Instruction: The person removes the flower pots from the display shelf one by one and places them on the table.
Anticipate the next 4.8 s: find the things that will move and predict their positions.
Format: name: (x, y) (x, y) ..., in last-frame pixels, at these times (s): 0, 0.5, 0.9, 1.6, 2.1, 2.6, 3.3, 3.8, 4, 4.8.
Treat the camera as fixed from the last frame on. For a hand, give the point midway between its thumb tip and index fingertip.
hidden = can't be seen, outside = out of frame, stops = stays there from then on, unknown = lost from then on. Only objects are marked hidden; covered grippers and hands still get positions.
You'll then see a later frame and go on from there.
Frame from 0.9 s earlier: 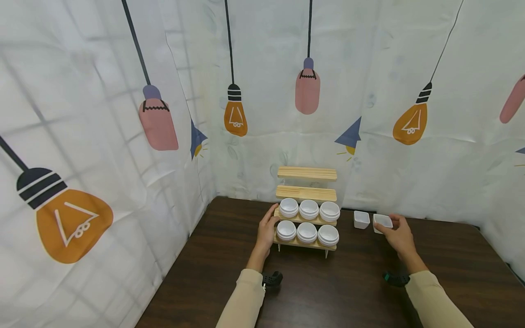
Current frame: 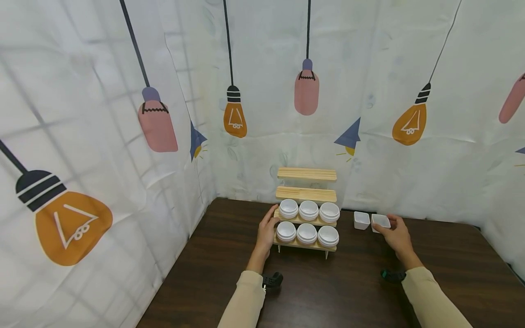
right hand: (377, 221) (376, 221) (376, 221) (376, 221) (376, 220) (380, 219) (370, 208) (352, 205) (347, 205) (335, 208)

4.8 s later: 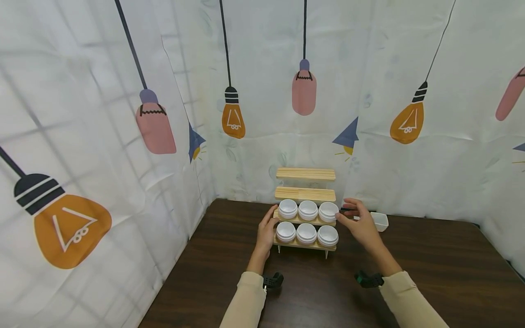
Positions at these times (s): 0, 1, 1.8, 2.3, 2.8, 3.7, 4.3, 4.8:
right hand: (334, 207) (324, 209) (322, 210) (322, 210) (321, 210) (322, 210) (324, 209) (329, 209)

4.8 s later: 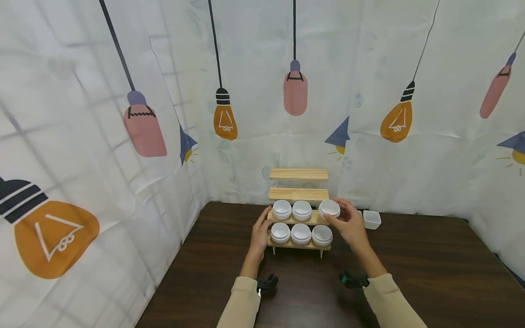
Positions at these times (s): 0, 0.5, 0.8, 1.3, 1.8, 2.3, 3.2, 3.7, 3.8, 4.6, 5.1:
white round flower pot: (329, 210) (333, 212) (337, 214) (342, 215) (345, 216) (349, 215) (353, 217) stops
right hand: (322, 209) (329, 210) (331, 213) (336, 214) (339, 215) (343, 214) (348, 216) (350, 215) stops

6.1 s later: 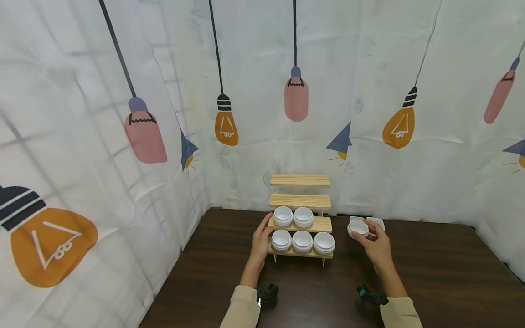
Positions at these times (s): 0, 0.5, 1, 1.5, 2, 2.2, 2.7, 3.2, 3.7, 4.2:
right hand: (353, 228) (353, 234) (353, 236) (352, 237) (353, 238) (353, 238) (353, 238) (352, 239) (360, 231) (357, 221)

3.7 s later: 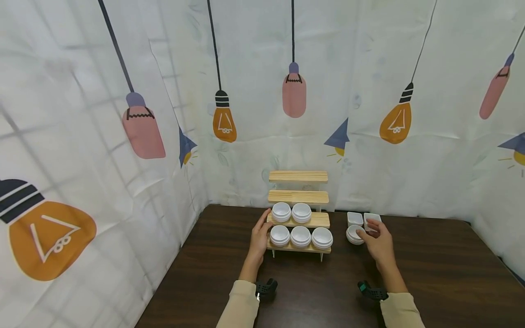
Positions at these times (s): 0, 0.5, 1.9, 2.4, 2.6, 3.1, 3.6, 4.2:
right hand: (358, 227) (354, 216) (313, 221) (309, 218) (306, 215) (301, 211) (297, 212) (295, 213)

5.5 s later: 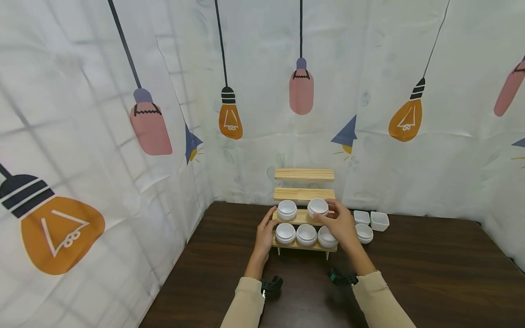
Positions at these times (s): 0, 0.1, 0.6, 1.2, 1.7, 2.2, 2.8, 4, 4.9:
white round flower pot: (317, 209) (319, 209) (325, 210) (333, 214) (336, 214) (338, 214) (346, 213) (362, 212) (377, 214)
right hand: (312, 209) (313, 209) (320, 210) (327, 215) (331, 215) (333, 215) (342, 213) (359, 211) (375, 213)

